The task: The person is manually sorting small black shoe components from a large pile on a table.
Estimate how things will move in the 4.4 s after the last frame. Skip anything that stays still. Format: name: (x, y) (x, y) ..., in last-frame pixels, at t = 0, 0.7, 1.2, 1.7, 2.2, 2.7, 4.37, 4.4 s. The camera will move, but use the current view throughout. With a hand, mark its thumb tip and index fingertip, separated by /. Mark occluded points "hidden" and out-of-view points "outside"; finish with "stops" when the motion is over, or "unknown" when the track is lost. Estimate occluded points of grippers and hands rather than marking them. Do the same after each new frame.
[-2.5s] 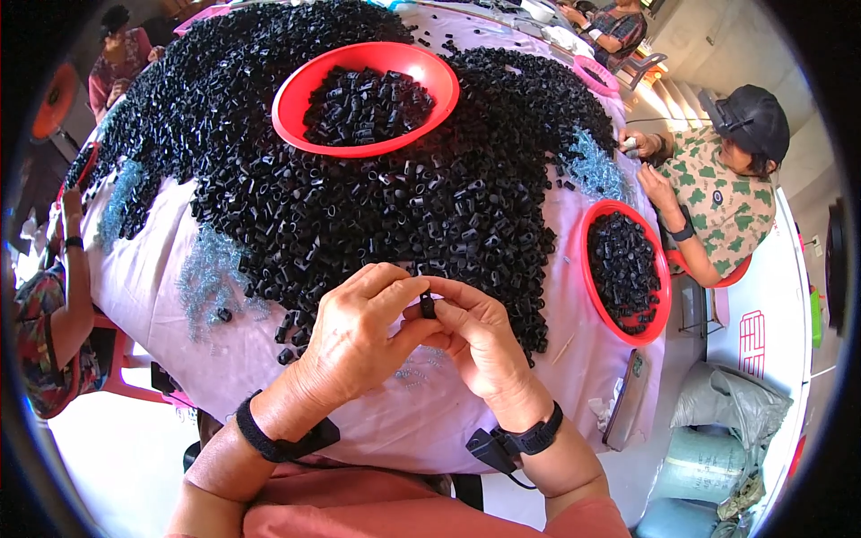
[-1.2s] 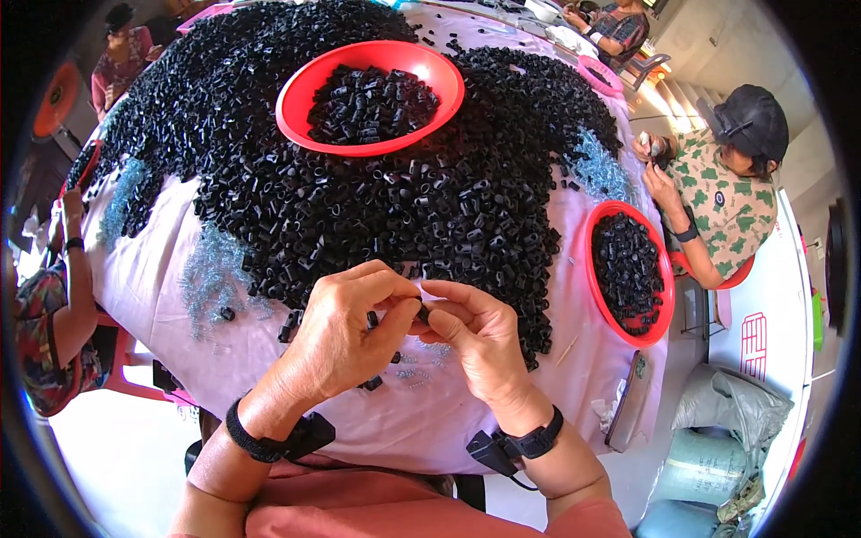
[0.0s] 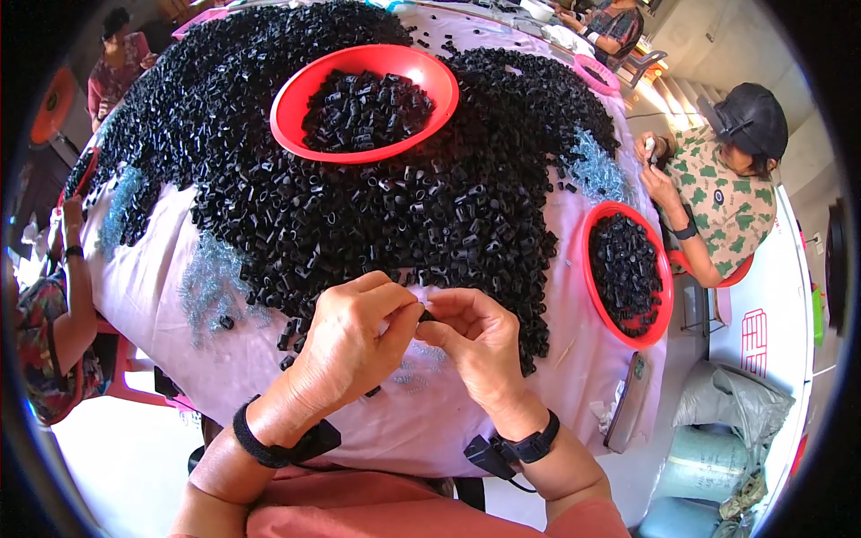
small black plastic cord stopper: (425, 316) (421, 323) (420, 325) (416, 331) (421, 320) (424, 322) hidden hidden
left hand: (407, 310)/(408, 309) (426, 343)/(416, 314) (424, 340)/(416, 316) (420, 340)/(419, 316) (421, 337)/(418, 312) (426, 339)/(423, 313) (397, 392)/(393, 379) (398, 391)/(393, 377)
right hand: (420, 326)/(425, 295) (424, 318)/(423, 299) (420, 320)/(417, 298) (421, 320)/(415, 297) (449, 295)/(439, 284) (463, 289)/(456, 275) (528, 271)/(497, 250) (529, 272)/(497, 250)

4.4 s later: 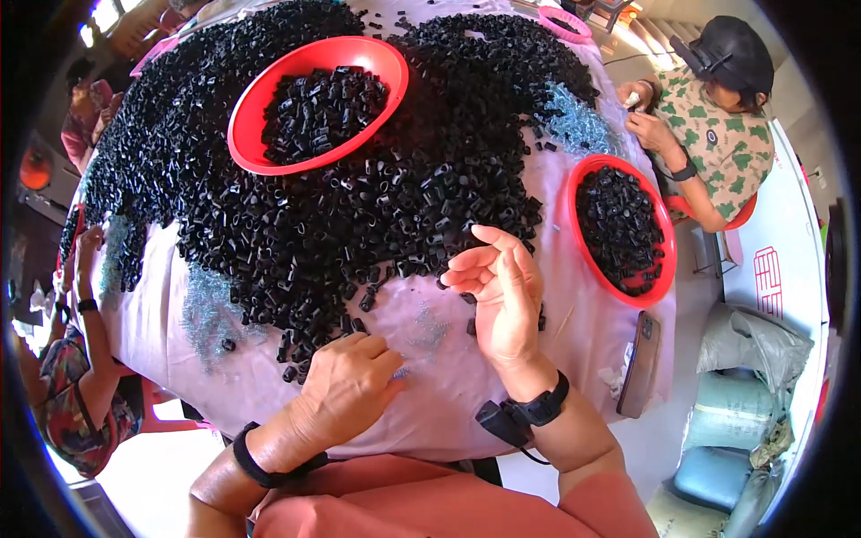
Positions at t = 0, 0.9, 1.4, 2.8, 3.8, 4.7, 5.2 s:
left hand: (400, 383)/(392, 371) (454, 342)/(453, 337) (450, 314)/(446, 308) (443, 334)/(461, 319) (490, 336)/(499, 329) (421, 283)/(433, 274) (405, 277)/(419, 267)
right hand: (509, 248)/(475, 229) (538, 234)/(497, 214) (536, 240)/(497, 216) (558, 218)/(505, 206) (560, 230)/(499, 202) (505, 215)/(485, 208) (501, 221)/(497, 217)

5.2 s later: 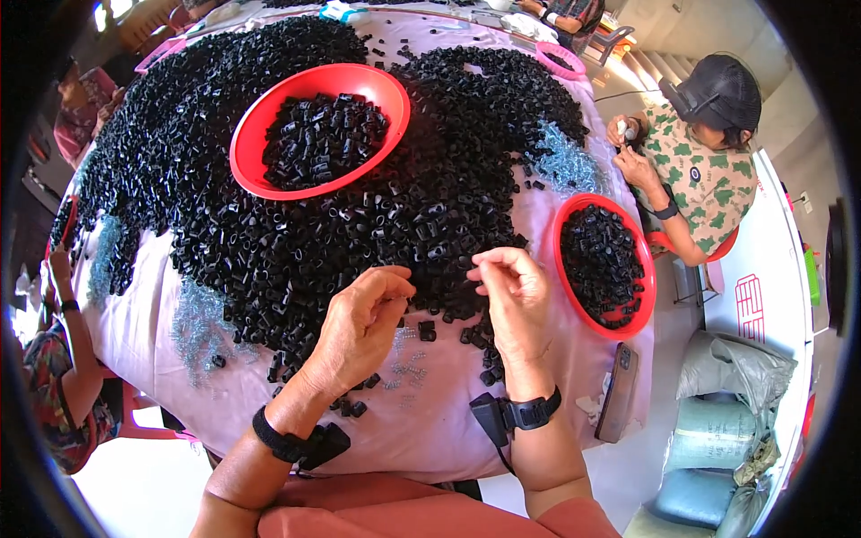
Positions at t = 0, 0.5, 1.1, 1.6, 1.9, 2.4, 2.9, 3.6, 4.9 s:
small black plastic cord stopper: (426, 325) (426, 325) (426, 329) (435, 330) (455, 288) (438, 294) (430, 289) (417, 307) (445, 280)
left hand: (396, 305)/(410, 297) (384, 292)/(393, 283) (393, 293)/(400, 284) (398, 304)/(405, 299) (396, 317)/(402, 313) (398, 309)/(405, 298) (398, 302)/(403, 290) (399, 304)/(408, 295) (384, 312)/(391, 306)
right hand: (490, 256)/(485, 252) (443, 301)/(444, 295) (435, 340)/(427, 321) (438, 341)/(435, 328) (449, 296)/(453, 283) (446, 284)/(440, 279) (428, 300)/(430, 278) (414, 320)/(415, 291) (436, 290)/(437, 275)

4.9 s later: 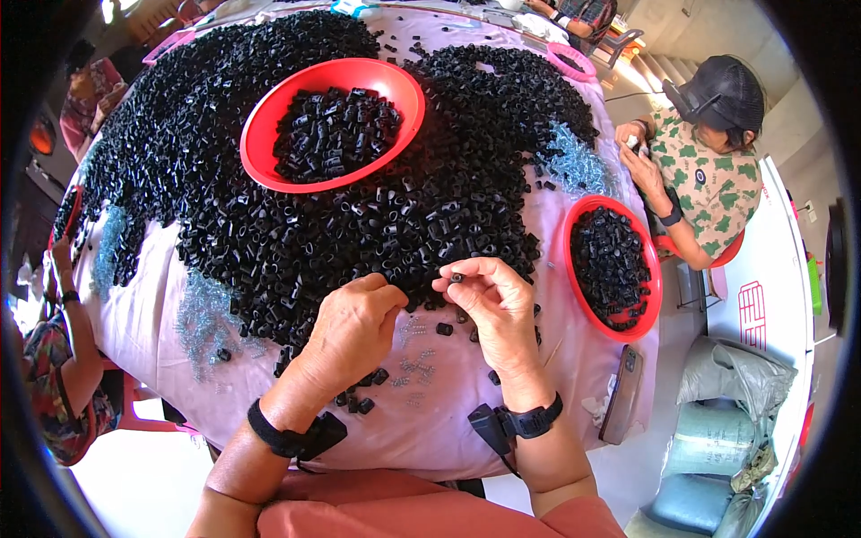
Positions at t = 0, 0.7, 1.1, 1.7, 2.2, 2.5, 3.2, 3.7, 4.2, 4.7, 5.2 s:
small black plastic cord stopper: (457, 277) (470, 270) (471, 269) (472, 267) (468, 269) (465, 274) (444, 289) (459, 277) (431, 296) stops
left hand: (393, 308)/(400, 302) (410, 310)/(422, 303) (430, 316)/(430, 305) (440, 330)/(443, 320) (367, 266)/(372, 259) (398, 310)/(403, 304) (365, 275)/(368, 269) (364, 270)/(366, 263) (410, 294)/(421, 280) stops
right hand: (447, 287)/(448, 272) (461, 278)/(464, 265) unknown

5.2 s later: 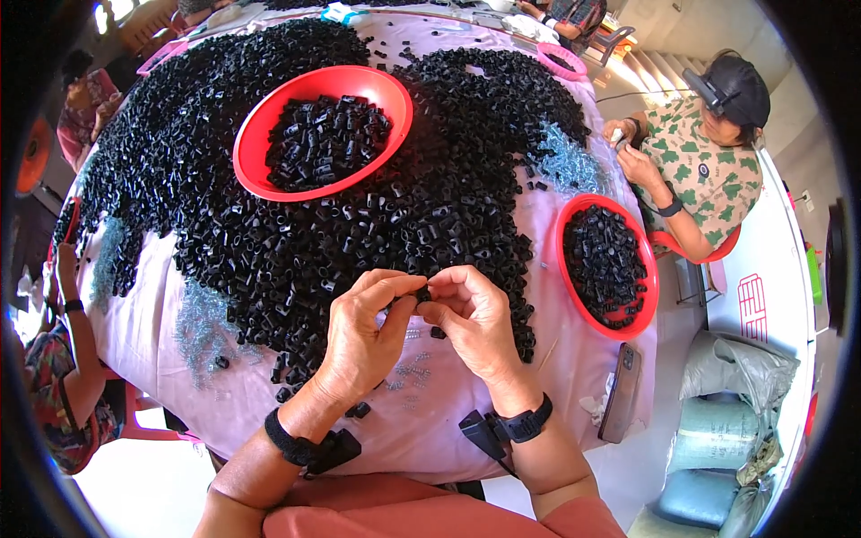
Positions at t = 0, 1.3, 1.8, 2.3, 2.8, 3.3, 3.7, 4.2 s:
left hand: (407, 299)/(417, 281) (424, 319)/(429, 280) (424, 319)/(427, 283) (417, 312)/(424, 275) (406, 301)/(408, 290) (395, 299)/(401, 283) (397, 299)/(406, 276) (402, 299)/(419, 280)
right hand: (420, 306)/(428, 283) (424, 300)/(427, 265) (425, 300)/(430, 267) (424, 301)/(425, 271) (413, 313)/(416, 286) (414, 314)/(415, 297) (415, 314)/(417, 293) (413, 313)/(418, 291)

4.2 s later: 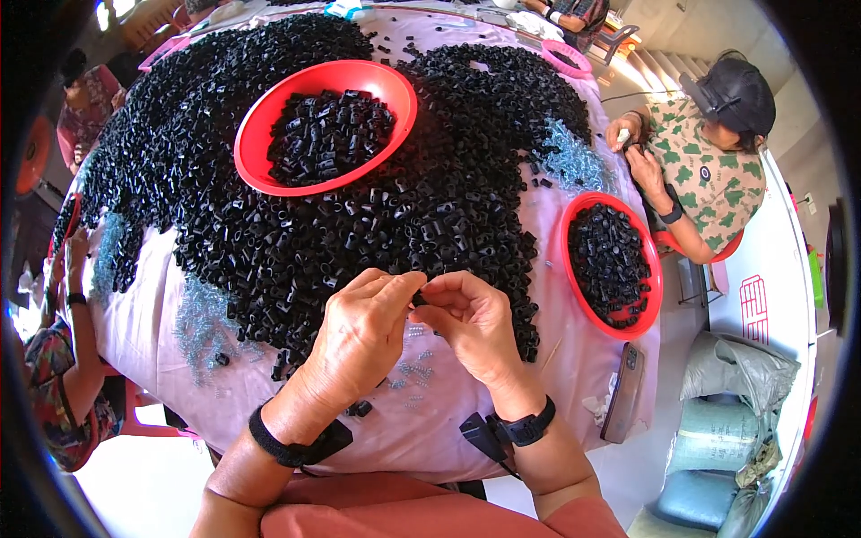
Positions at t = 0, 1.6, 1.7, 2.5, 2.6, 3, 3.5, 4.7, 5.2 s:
small black plastic cord stopper: (417, 299) (424, 303) (424, 303) (426, 305) (425, 305) (417, 323) hidden hidden hidden
small black plastic cord stopper: hidden hidden hidden hidden hidden hidden hidden (395, 311) (422, 292)
left hand: (405, 296)/(422, 278) (422, 323)/(425, 282) (422, 324)/(425, 283) (422, 322)/(425, 291) (422, 322)/(423, 291) (422, 343)/(423, 310) (393, 285)/(398, 271) (386, 320)/(389, 307) (403, 307)/(404, 293)
right hand: (416, 311)/(421, 289) (426, 298)/(431, 279) (426, 298)/(431, 279) (426, 295)/(434, 282) (425, 294)/(432, 281) (459, 270)/(458, 269) (471, 265)/(464, 263) (456, 273)/(448, 274) (425, 297)/(422, 285)

